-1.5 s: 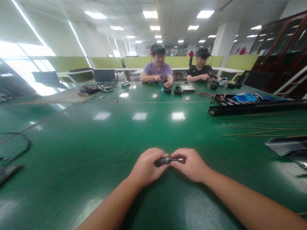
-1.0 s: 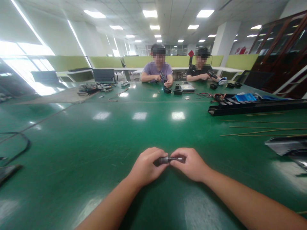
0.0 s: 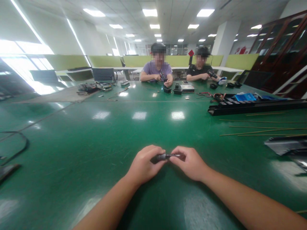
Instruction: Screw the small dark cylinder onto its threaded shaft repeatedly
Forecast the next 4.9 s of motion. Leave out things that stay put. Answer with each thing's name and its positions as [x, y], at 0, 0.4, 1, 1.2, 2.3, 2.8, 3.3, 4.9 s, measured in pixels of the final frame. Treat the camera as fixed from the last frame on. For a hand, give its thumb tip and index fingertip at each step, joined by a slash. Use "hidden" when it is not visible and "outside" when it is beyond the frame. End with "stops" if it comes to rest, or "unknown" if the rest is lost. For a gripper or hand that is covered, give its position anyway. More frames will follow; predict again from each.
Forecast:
small dark cylinder with threaded shaft: [163, 157] [162, 156] [161, 155] [161, 154] [160, 153] [159, 152] [160, 153] hidden
left hand: [165, 159]/[165, 155] [163, 158]/[164, 154] [163, 158]/[163, 153] [162, 157]/[163, 152] stops
right hand: [171, 158]/[171, 159] [172, 157]/[172, 158] [173, 156]/[173, 157] [173, 156]/[173, 156] [175, 154]/[175, 156] [175, 154]/[175, 155] [174, 154]/[175, 155] [170, 152]/[170, 153]

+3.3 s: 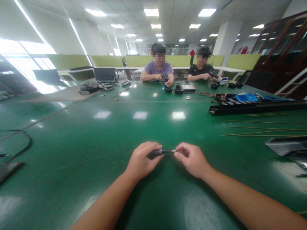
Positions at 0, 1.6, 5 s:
right hand: [175, 154]/[175, 155] [170, 152]/[170, 152] [177, 149]/[172, 143]

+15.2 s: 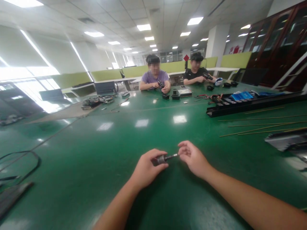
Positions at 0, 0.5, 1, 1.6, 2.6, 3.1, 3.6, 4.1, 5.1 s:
small dark cylinder with threaded shaft: [162, 159] [165, 164] [166, 165] [167, 167] [167, 166] stops
left hand: [167, 165]/[168, 157] [167, 170]/[168, 162] [168, 171]/[169, 163] [169, 173]/[170, 164] [170, 172]/[170, 164] [168, 171]/[169, 162] stops
right hand: [181, 155]/[179, 148] [178, 170]/[173, 162] [177, 171]/[172, 163] [176, 171]/[172, 167] [176, 170]/[174, 168] [175, 168]/[174, 167] [175, 167]/[174, 167] stops

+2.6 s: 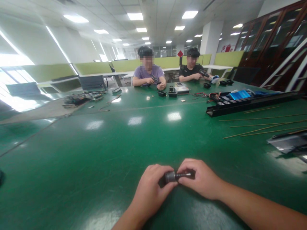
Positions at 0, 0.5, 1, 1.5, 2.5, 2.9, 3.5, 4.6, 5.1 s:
small dark cylinder with threaded shaft: [171, 176] [170, 175] [170, 175] [170, 175] [169, 174] [169, 174] [167, 173] [165, 169] [165, 170]
right hand: [181, 180]/[179, 179] [180, 179]/[179, 177] [180, 177]/[179, 177] [180, 177]/[179, 176] [178, 175]/[178, 174] [180, 176]/[179, 175] [180, 175]/[180, 174] [181, 171]/[182, 171] [181, 171]/[182, 172]

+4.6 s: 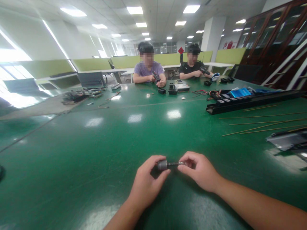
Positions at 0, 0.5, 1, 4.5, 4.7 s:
small dark cylinder with threaded shaft: [164, 165] [163, 166] [157, 160] hidden hidden
left hand: [166, 170]/[166, 160] [167, 171]/[168, 161] [162, 161]/[158, 154] unknown
right hand: [179, 167]/[180, 167] [179, 167]/[180, 168] [188, 147]/[191, 165] [180, 206]/[173, 198] [180, 189]/[174, 182]

